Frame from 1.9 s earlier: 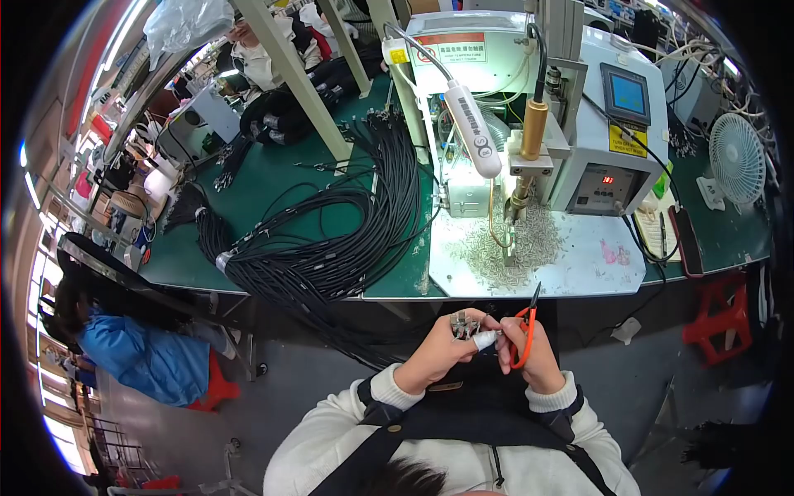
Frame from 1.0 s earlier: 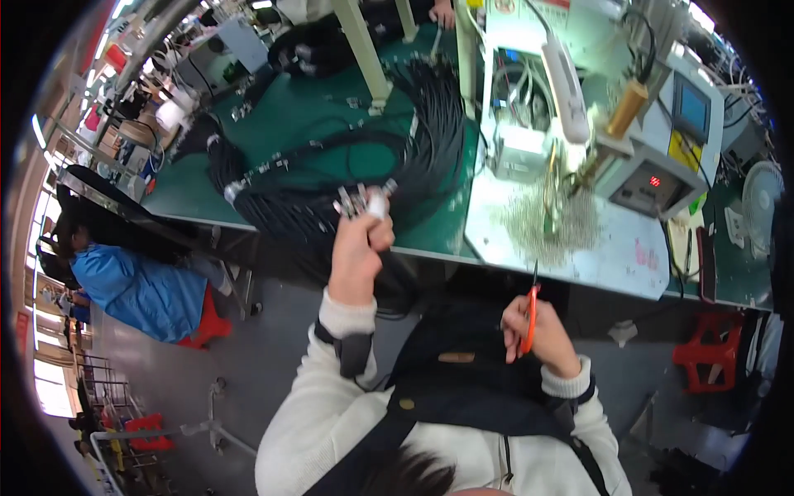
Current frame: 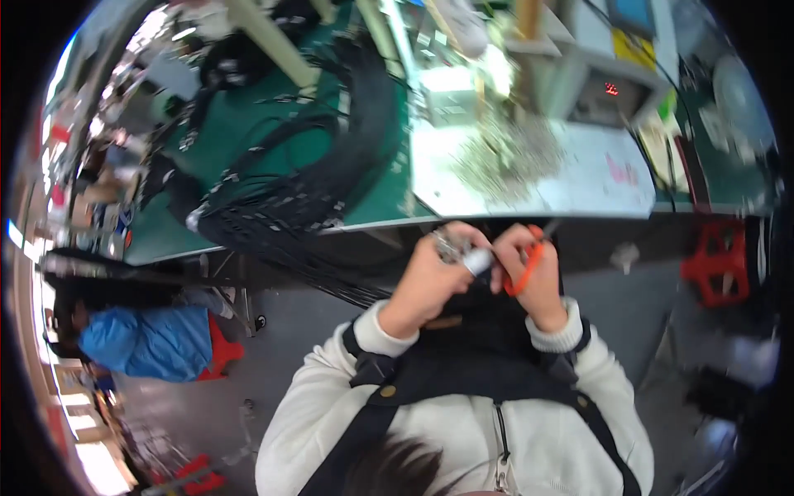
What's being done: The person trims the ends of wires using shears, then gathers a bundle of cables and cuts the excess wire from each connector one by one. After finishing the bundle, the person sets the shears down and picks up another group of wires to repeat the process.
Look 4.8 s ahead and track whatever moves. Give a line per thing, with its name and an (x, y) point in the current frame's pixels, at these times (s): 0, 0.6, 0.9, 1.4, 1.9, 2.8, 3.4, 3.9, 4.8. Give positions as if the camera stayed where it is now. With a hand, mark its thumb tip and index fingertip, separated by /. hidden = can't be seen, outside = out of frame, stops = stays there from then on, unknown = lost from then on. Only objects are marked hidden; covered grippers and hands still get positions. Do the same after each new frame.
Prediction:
orange-handled shears: (532, 258) (516, 239) (516, 235) (518, 231) (513, 240) (510, 275) (512, 300) (512, 297) (522, 244)
bunch of black cables with metal connectors: (452, 247) (441, 247) (438, 246) (441, 258) (444, 245) (438, 256) (443, 248) (448, 246) (441, 246)
left hand: (487, 258)/(482, 249) (468, 262)/(464, 252) (469, 253)/(461, 246) (473, 269)/(466, 253) (466, 261)/(464, 249) (467, 263)/(464, 238) (471, 266)/(471, 252) (477, 262)/(476, 251) (473, 249)/(466, 241)
right hand: (499, 241)/(499, 259) (492, 226)/(493, 270) (491, 230)/(492, 276) (492, 229)/(500, 279) (492, 230)/(494, 270) (486, 263)/(496, 252) (488, 273)/(505, 256) (485, 273)/(503, 252) (497, 241)/(484, 251)

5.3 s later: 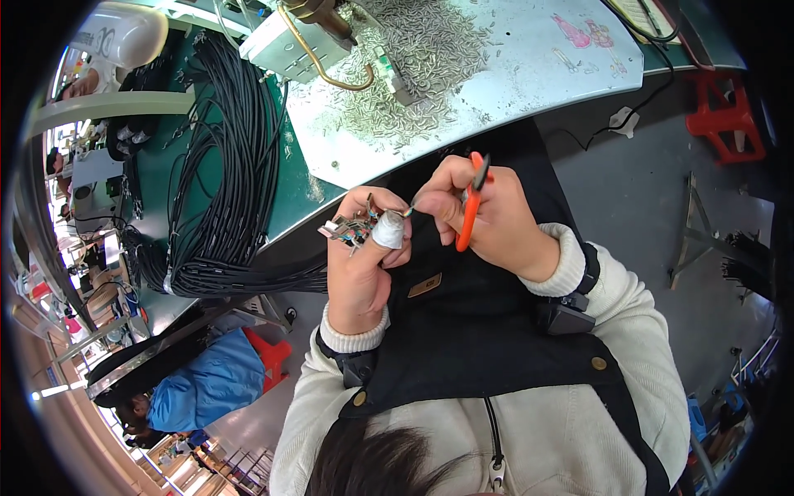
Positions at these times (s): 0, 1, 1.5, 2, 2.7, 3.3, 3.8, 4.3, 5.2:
orange-handled shears: (474, 196) (467, 194) (483, 216) (456, 181) (466, 217) (434, 240) (458, 230) (462, 183) (480, 181)
bunch of black cables with metal connectors: (355, 228) (378, 220) (375, 221) (365, 245) (354, 224) (350, 227) (361, 217) (401, 211) (413, 198)
left hand: (397, 221)/(391, 207) (421, 207)/(413, 198) (421, 214)/(414, 198) (414, 222)/(405, 209) (400, 215)/(391, 204) (394, 216)/(384, 203) (401, 200)/(388, 189) (422, 207)/(397, 184) (420, 199)/(412, 172)
right hand: (423, 204)/(424, 199) (433, 206)/(429, 187) (438, 199)/(422, 179) (421, 194)/(456, 244) (427, 183)/(437, 222) (419, 209)/(424, 199) (441, 193)/(404, 175) (436, 184)/(435, 176) (447, 174)/(443, 172)

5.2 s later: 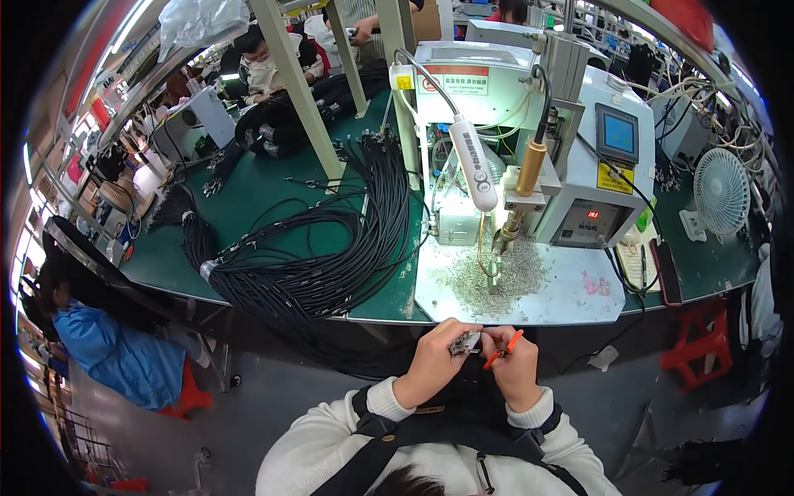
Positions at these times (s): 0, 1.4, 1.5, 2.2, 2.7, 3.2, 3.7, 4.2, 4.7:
orange-handled shears: (505, 350) (507, 333) (503, 336) (505, 353) (474, 362) (496, 347) (509, 265) (512, 267) (516, 271)
bunch of black cables with metal connectors: (463, 343) (440, 346) (438, 343) (435, 333) (433, 336) (449, 300) (458, 263) stops
left hand: (467, 346)/(475, 327) (463, 349)/(463, 339) (463, 348)/(461, 336) (458, 343)/(457, 335) (462, 345)/(458, 330) (467, 312)/(468, 308) (473, 266)/(473, 266) (473, 269)/(472, 270) (476, 274)/(474, 272)
right hand: (488, 339)/(486, 336) (482, 333)/(479, 340) (480, 333)/(477, 340) (477, 349)/(484, 346) (463, 368)/(483, 370) (481, 342)/(490, 350) (496, 265)/(497, 276) stops

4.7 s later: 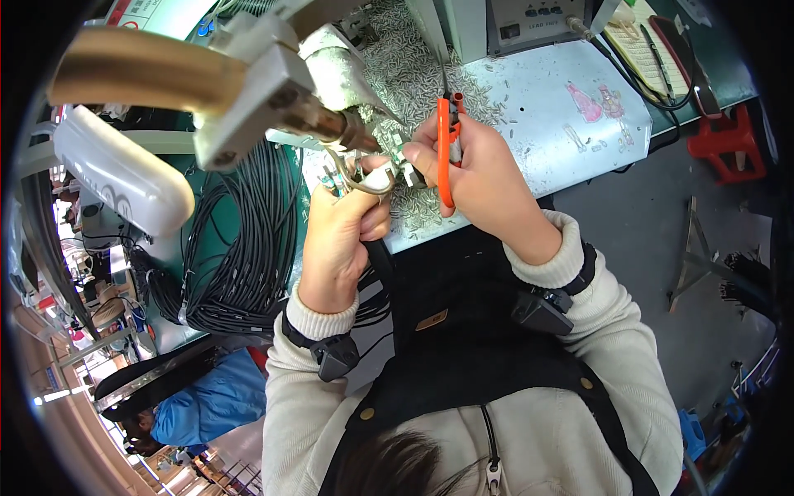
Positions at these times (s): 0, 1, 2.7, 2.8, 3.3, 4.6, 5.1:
orange-handled shears: (447, 134) (473, 218) (447, 160) (451, 167) (482, 227) (463, 273) (482, 242)
bunch of black cables with metal connectors: (342, 180) (351, 279) (341, 209) (340, 219) (388, 296) (367, 296) (373, 289)
left hand: (380, 177)/(381, 168) (394, 272)/(392, 247) (380, 211)/(380, 189) (382, 223)/(381, 201) (427, 292)/(430, 270) (409, 286)/(412, 263) (415, 283)/(417, 255)
right hand: (412, 152)/(424, 154) (428, 251)/(436, 272) (418, 177)/(422, 183) (422, 185)/(425, 192) (435, 245)/(438, 249) (475, 279)/(498, 258) (451, 266)/(476, 250)

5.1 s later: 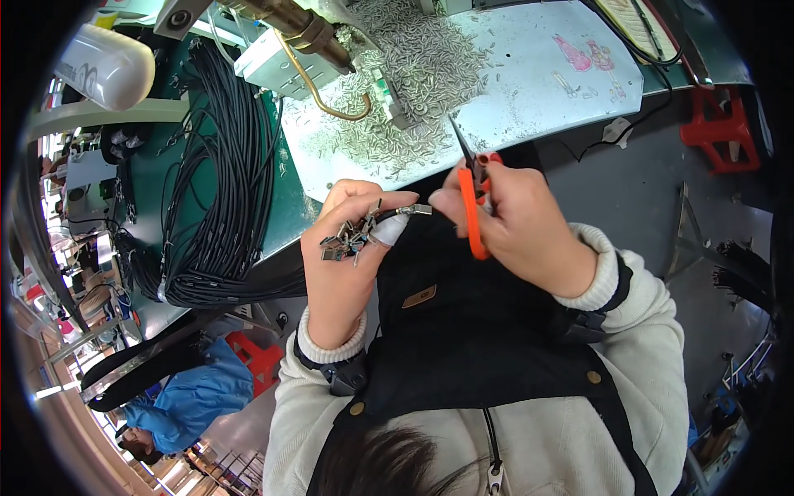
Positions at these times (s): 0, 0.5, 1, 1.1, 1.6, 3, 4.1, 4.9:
orange-handled shears: (471, 186) (486, 237) (237, 459) (242, 459) (329, 463) (665, 349) (145, 305) (225, 327)
bunch of black cables with metal connectors: (351, 237) (315, 244) (333, 255) (332, 257) (334, 255) (339, 254) (323, 254) (352, 235)
left hand: (397, 230)/(400, 199) (366, 213)/(373, 194) (381, 232)/(392, 208) (384, 233)/(394, 209) (388, 236)/(397, 210) (394, 232)/(403, 215) (365, 237)/(368, 217) (390, 220)/(393, 208)
right hand: (437, 211)/(464, 195) (476, 255)/(490, 234) (480, 434)/(450, 406) (504, 436)/(475, 410) (484, 480)/(453, 459) (535, 481)/(477, 483) (255, 227)/(238, 239) (224, 286)/(219, 290)

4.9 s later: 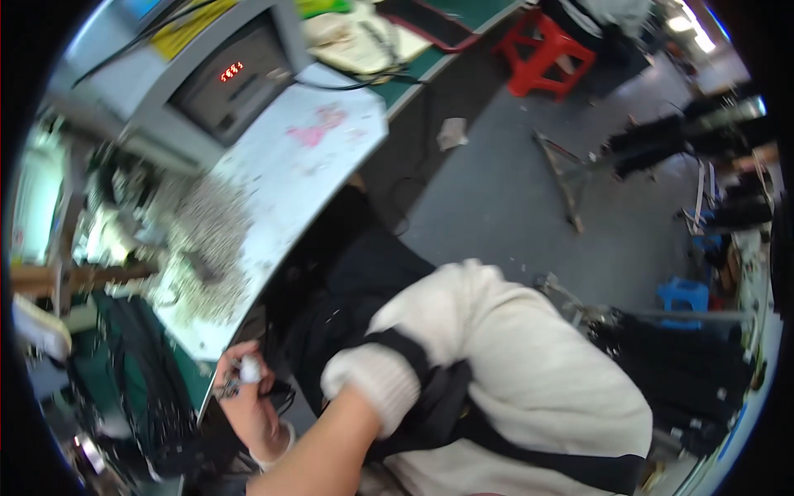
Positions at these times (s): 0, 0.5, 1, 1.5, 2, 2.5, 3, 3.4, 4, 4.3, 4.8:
orange-handled shears: (177, 479) (341, 367) (477, 348) (567, 247) (411, 267) (359, 371) (454, 355) (565, 208) (573, 467) (279, 341) (256, 397)
bunch of black cables with metal connectors: (231, 382) (235, 394) (239, 393) (243, 388) (236, 381) (243, 392) (244, 395) (245, 387) (247, 372) (228, 413) (192, 430)
left hand: (248, 358)/(249, 346) (262, 365)/(261, 350) (270, 367)/(267, 348) (273, 363)/(266, 342) (262, 360)/(254, 339) (274, 372)/(264, 350) (274, 373)/(266, 354) (274, 369)/(265, 348) (266, 357)/(261, 337) (238, 394)/(229, 380) (191, 451)/(165, 427)
right hand: (173, 455)/(175, 460) (394, 431)/outside (666, 372)/(664, 403) (685, 335)/(685, 335) (468, 325)/(426, 347) (397, 401)/(370, 406) (565, 383)/(541, 399) (641, 317)/(627, 341) outside/(569, 484) (269, 376)/(258, 374) (259, 422)/(267, 415)

